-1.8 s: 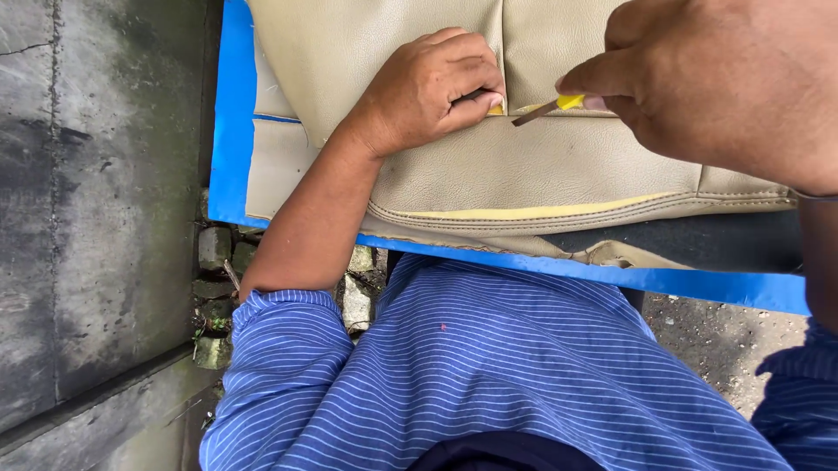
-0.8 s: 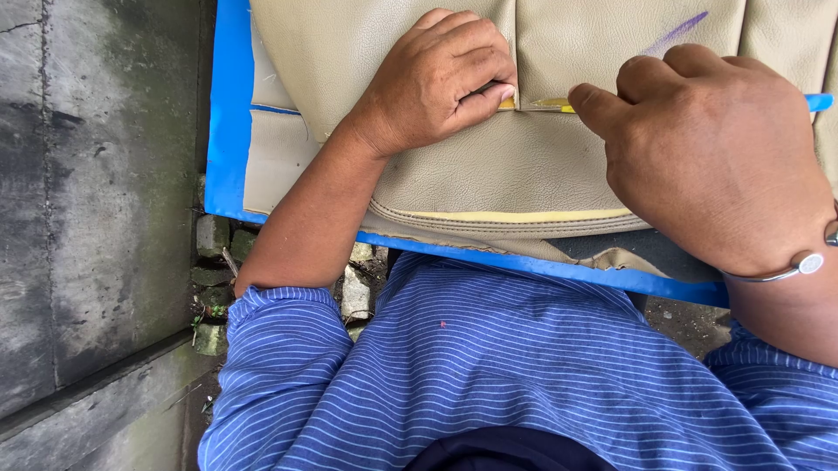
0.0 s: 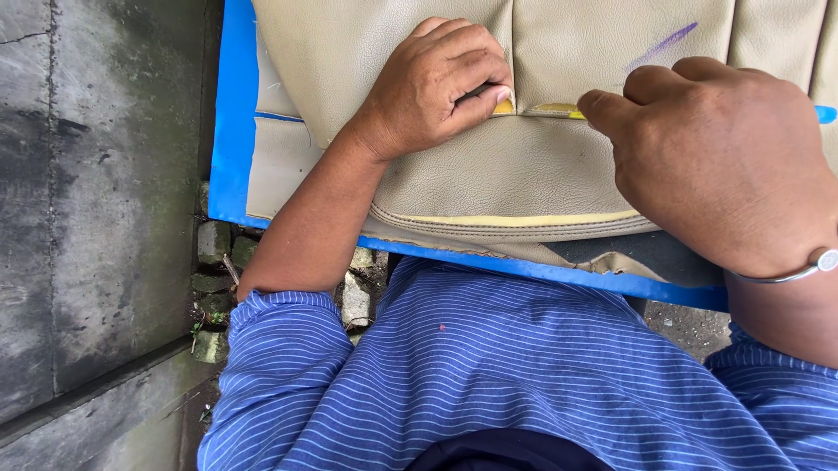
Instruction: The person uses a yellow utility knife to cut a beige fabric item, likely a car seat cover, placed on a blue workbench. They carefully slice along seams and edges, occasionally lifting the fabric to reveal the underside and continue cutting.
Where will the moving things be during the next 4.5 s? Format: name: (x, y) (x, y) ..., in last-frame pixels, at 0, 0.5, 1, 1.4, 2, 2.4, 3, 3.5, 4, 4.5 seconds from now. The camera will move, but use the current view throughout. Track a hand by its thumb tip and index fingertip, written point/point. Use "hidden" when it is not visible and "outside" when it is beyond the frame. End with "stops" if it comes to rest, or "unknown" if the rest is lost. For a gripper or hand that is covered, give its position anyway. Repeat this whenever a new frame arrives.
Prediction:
yellow utility knife: (576, 114) (570, 109) (558, 112) (568, 103) (577, 110) (577, 107) (584, 69) (567, 97) (583, 93) (563, 107)
beige leather seat cover: (550, 76) (546, 77) (548, 69) (585, 32) (587, 28) (590, 17) outside outside (590, 11) (571, 45)
left hand: (511, 83)/(503, 85) (509, 81)/(502, 86) (505, 85)/(499, 89) (520, 68)/(511, 72) (510, 102)/(508, 94) (518, 109)/(512, 100) (522, 91)/(519, 84) (508, 103)/(506, 97) (520, 93)/(514, 90) (525, 68)/(514, 71)
right hand: (645, 123)/(609, 111) (641, 120)/(597, 105) (607, 115)/(571, 97) (592, 108)/(572, 97) (583, 123)/(563, 103) (581, 116)/(578, 101) (585, 92)/(567, 65) (571, 108)/(558, 85) (596, 104)/(577, 70) (595, 119)/(568, 87)

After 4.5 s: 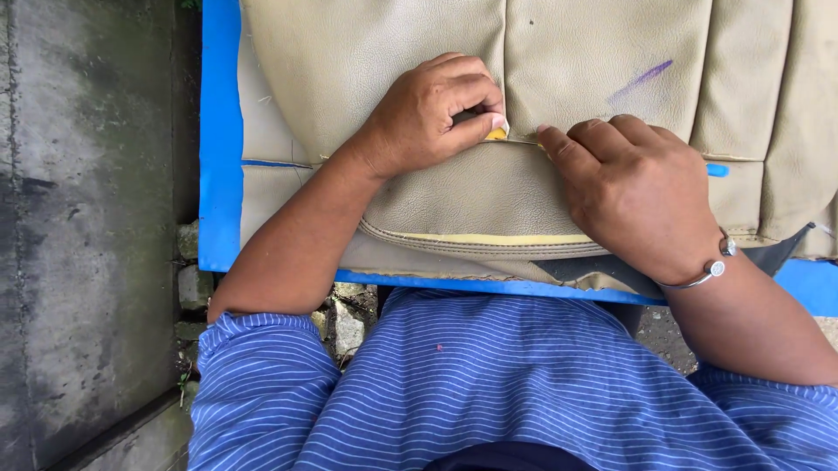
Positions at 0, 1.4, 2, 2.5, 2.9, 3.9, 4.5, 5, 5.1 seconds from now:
yellow utility knife: (542, 147) (617, 115) (594, 115) (585, 130) (554, 139) (561, 140) (557, 139) (575, 134) (597, 105)
left hand: (503, 114)/(492, 117) (501, 111)/(491, 113) (501, 113)/(491, 115) (502, 110)/(491, 115) (500, 110)/(489, 114) (495, 107)/(485, 111) (495, 105)/(485, 110) (495, 116)/(487, 117) (487, 124)/(492, 120)
right hand: (573, 156)/(544, 128) (605, 136)/(601, 113) (608, 138)/(584, 91) (610, 155)/(578, 104) (583, 148)/(550, 119) (618, 166)/(568, 123) (609, 168)/(562, 121) (614, 140)/(578, 111) (628, 125)/(596, 82)

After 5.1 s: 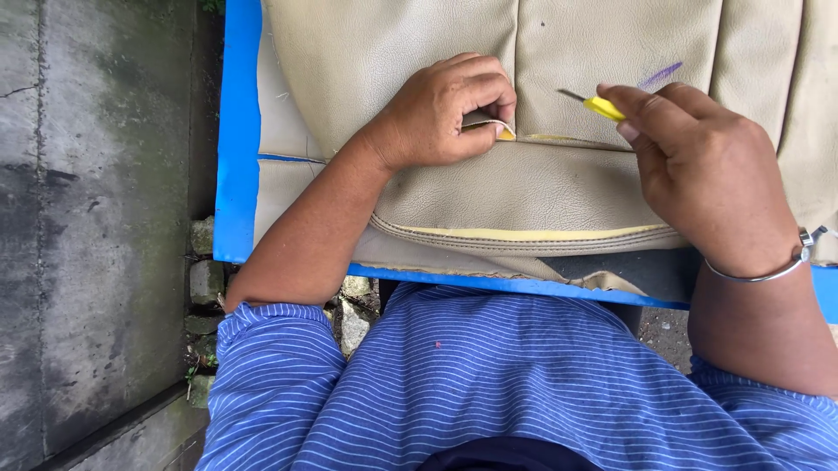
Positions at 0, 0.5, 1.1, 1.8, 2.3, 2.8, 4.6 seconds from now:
yellow utility knife: (605, 109) (608, 92) (600, 95) (593, 112) (564, 143) (497, 66) hidden
beige leather seat cover: (550, 94) (553, 96) (553, 100) (552, 108) (555, 95) (534, 161) (569, 146)
left hand: (497, 125)/(502, 122) (508, 132)/(501, 126) (506, 114)/(498, 116) (498, 102)/(499, 95) (474, 78)/(476, 81) (472, 152)/(455, 135) (670, 112)/(674, 47)
right hand: (636, 129)/(605, 86) (624, 115)/(610, 61) (616, 116)/(594, 77) (604, 132)/(584, 91) (581, 163)/(556, 123) (482, 89)/(505, 85) unknown

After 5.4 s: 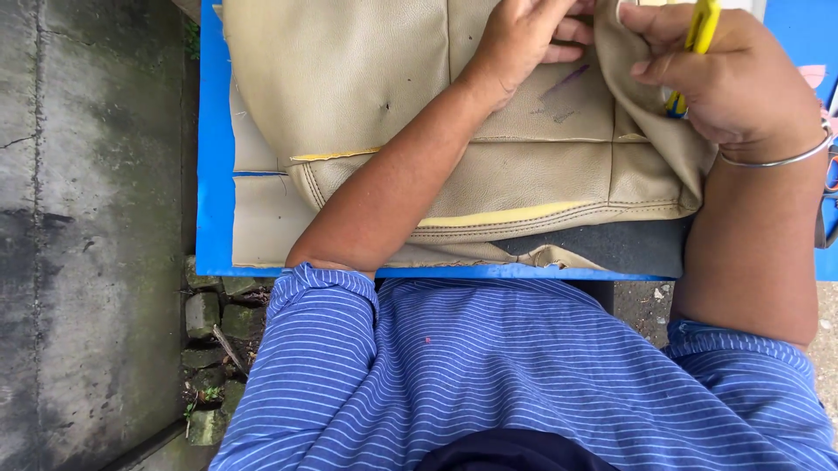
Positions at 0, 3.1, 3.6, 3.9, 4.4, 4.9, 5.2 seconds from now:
yellow utility knife: (698, 42) (621, 123) (628, 220) (510, 215) (544, 211) (487, 174) (477, 138)
beige leather seat cover: (530, 105) (513, 99) (554, 99) (533, 111) (505, 114) (497, 116) (491, 109)
left hand: outside (530, 62)/(527, 79) unknown
right hand: (639, 76)/(623, 17) (603, 79)/(599, 39) (639, 188)/(601, 172) (539, 209)/(485, 149) (546, 211)/(504, 172) (529, 189)/(501, 158) (515, 160)/(489, 126)

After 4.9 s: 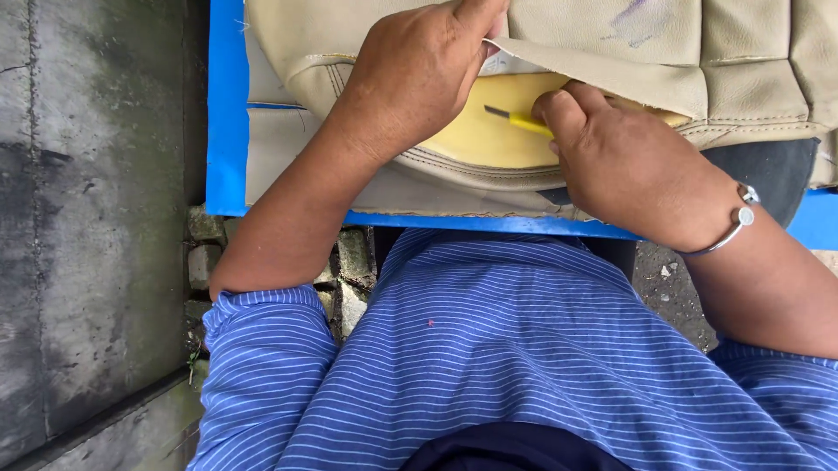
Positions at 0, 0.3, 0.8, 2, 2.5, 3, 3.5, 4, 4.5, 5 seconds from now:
yellow utility knife: (530, 124) (524, 82) (603, 136) (519, 94) (532, 89) (490, 94) (497, 89) (514, 93) (544, 86) (554, 99)
beige leather seat cover: (557, 52) (550, 44) (548, 68) (503, 75) (506, 74) (482, 68) (483, 68) (496, 69) (523, 68) (530, 71)
left hand: (486, 44)/(492, 27) (495, 38)/(496, 31) (473, 109)/(479, 89) (459, 125)/(471, 126) (456, 127)/(471, 126) (459, 129)/(463, 145) (455, 126)/(461, 142) (458, 127)/(464, 139) (493, 139)/(513, 109) (483, 136)/(510, 130)
right hand: (575, 144)/(547, 107) (564, 110)/(539, 69) (657, 133)/(616, 96) (556, 91)/(559, 96) (579, 88)/(574, 94) (526, 89)/(517, 90) (541, 77)/(536, 84) (554, 85)/(550, 86) (589, 74)/(580, 84) (588, 99)/(591, 102)

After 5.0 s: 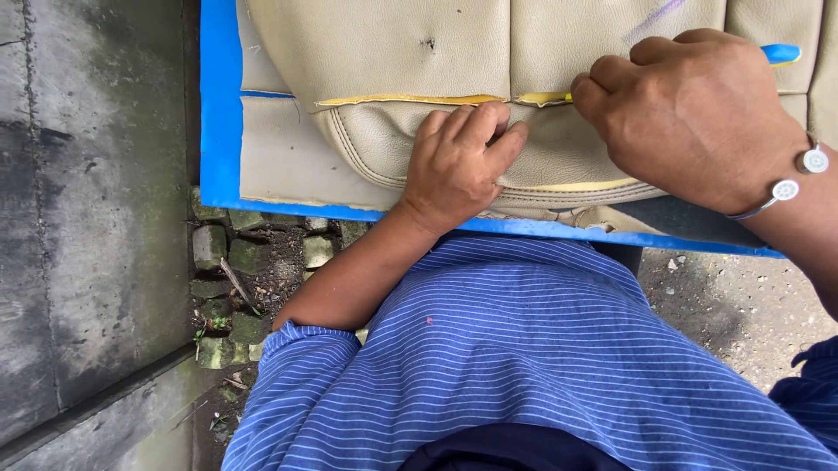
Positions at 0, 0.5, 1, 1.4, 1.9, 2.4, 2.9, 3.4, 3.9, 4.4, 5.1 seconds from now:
yellow utility knife: (568, 97) (548, 96) (592, 97) (604, 83) (585, 100) (619, 95) (594, 99) (668, 101) (612, 37) (585, 76) (621, 8)
beige leather seat cover: (543, 68) (538, 68) (546, 64) (550, 64) (548, 68) (557, 62) (555, 64) (564, 66) (559, 65) (553, 57) (550, 47)
left hand: (490, 137)/(519, 131) (491, 130)/(511, 144) (497, 134)/(529, 116) (511, 137)/(546, 111) (514, 138)/(541, 114) (586, 204)/(567, 111) (599, 189)/(573, 130) (611, 205)/(577, 120) (581, 203)/(588, 121) (593, 198)/(588, 126) (596, 174)/(580, 117)
right hand: (605, 99)/(608, 102) (593, 98)/(588, 98) (643, 89)/(634, 92) (662, 67)/(634, 73) (635, 91)/(629, 99) (668, 82)/(668, 97) (641, 84)/(633, 91) (720, 98)/(711, 106) (613, 99)/(640, 29) (608, 94)/(617, 54) (630, 34)/(659, 17)

